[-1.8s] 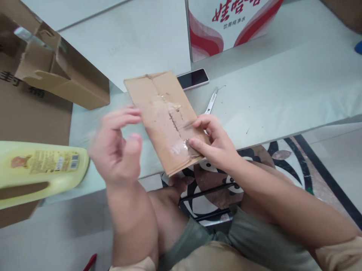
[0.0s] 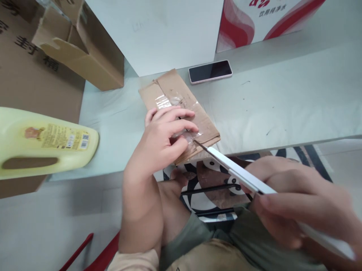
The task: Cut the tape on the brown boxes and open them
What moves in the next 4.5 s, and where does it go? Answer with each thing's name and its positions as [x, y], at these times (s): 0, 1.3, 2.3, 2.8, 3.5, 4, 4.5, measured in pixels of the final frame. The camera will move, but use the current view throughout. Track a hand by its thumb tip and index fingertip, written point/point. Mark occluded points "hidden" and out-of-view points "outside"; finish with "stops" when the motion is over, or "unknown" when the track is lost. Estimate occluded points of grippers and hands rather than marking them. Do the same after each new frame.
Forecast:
brown taped cardboard box: [180, 113] [178, 114] [177, 117] [171, 118] [172, 101] [186, 98] [190, 98]
white utility knife: [266, 192] [265, 97] [240, 102] stops
right hand: [249, 214]/[242, 205] [249, 124]/[240, 117] [211, 132]/[201, 132] [209, 138]/[197, 131] [205, 141]/[200, 128] [217, 127]/[231, 94] [216, 130]/[221, 100]

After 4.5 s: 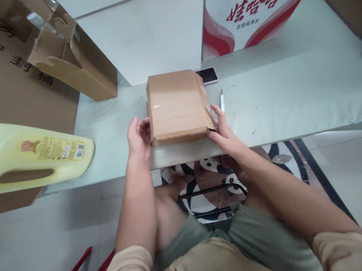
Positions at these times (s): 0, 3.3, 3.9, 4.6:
brown taped cardboard box: [178, 105] [192, 138] [182, 115] [305, 35]
left hand: [134, 115]/[149, 122] [155, 120]/[163, 120] [159, 126]/[152, 117] [149, 113]/[152, 107]
right hand: [205, 132]/[207, 105] [233, 111]/[222, 121] [233, 105]/[233, 104] [303, 106]/[312, 119]

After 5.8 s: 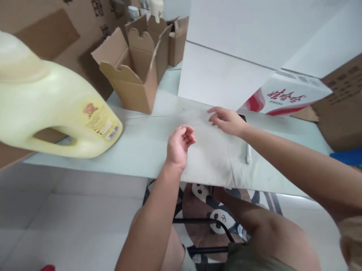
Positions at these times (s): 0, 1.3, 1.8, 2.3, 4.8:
brown taped cardboard box: [131, 77] [250, 178] [252, 177] [249, 142] [227, 150]
left hand: [185, 129]/[191, 132] [205, 129]/[211, 137] [218, 142]/[223, 142] [200, 129]/[202, 137] [211, 137]/[214, 132]
right hand: [212, 121]/[207, 114] [259, 184]/[259, 170] [276, 227]/[246, 181] [253, 199]/[240, 174] unknown

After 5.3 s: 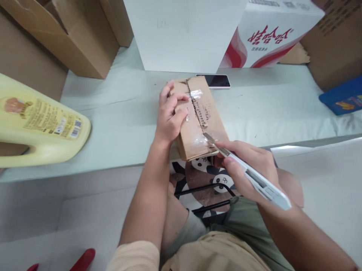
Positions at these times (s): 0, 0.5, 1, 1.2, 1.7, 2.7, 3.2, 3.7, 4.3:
brown taped cardboard box: [198, 117] [197, 118] [198, 118] [198, 118] [203, 119] [215, 114] stops
white utility knife: [249, 173] [238, 170] [244, 174] [241, 173] [243, 169] [280, 169] [270, 170] [273, 170] [276, 170]
left hand: [183, 110]/[186, 102] [183, 109]/[186, 102] [184, 110]/[186, 103] [183, 109]/[187, 103] [189, 111]/[192, 105] [205, 114]/[197, 104] [208, 113]/[200, 105] [206, 112]/[201, 104] [209, 113]/[202, 104]
right hand: [222, 155]/[212, 148] [220, 156]/[208, 149] [223, 157]/[209, 150] [222, 157]/[209, 152] [233, 153]/[218, 151] [260, 142]/[254, 143] [250, 141]/[246, 140] unknown

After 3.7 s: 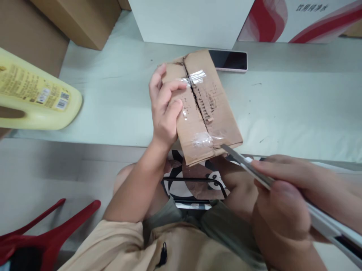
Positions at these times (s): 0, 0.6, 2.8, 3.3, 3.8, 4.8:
brown taped cardboard box: [203, 107] [200, 107] [202, 114] hidden hidden [198, 92]
white utility knife: [264, 187] [269, 188] hidden [265, 109] [270, 113] [270, 113]
left hand: [179, 103]/[184, 91] [183, 105]/[186, 92] [175, 108]/[178, 92] unknown

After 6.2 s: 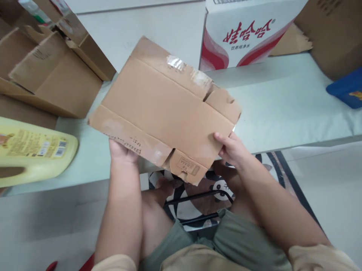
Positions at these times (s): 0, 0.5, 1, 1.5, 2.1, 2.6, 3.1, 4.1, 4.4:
brown taped cardboard box: [167, 111] [336, 78] outside hidden hidden hidden hidden hidden hidden
brown taped cardboard box: [54, 79] [54, 79] [54, 79] [54, 79] [29, 89] [143, 111] [186, 128] [203, 138] [198, 137]
left hand: [115, 112]/[129, 110] [132, 115]/[142, 115] [141, 113]/[152, 115] [124, 119]/[135, 121] [98, 128]/[89, 146] [23, 160]/[20, 160] [129, 108]/[140, 109] unknown
right hand: [215, 131]/[212, 132] [311, 122]/[305, 132] [317, 53]/[323, 53] [234, 99]/[232, 101] [53, 102]/[13, 83] [147, 136]/[159, 105] [215, 129]/[209, 128] [227, 157]/[213, 139] [229, 155]/[214, 138]

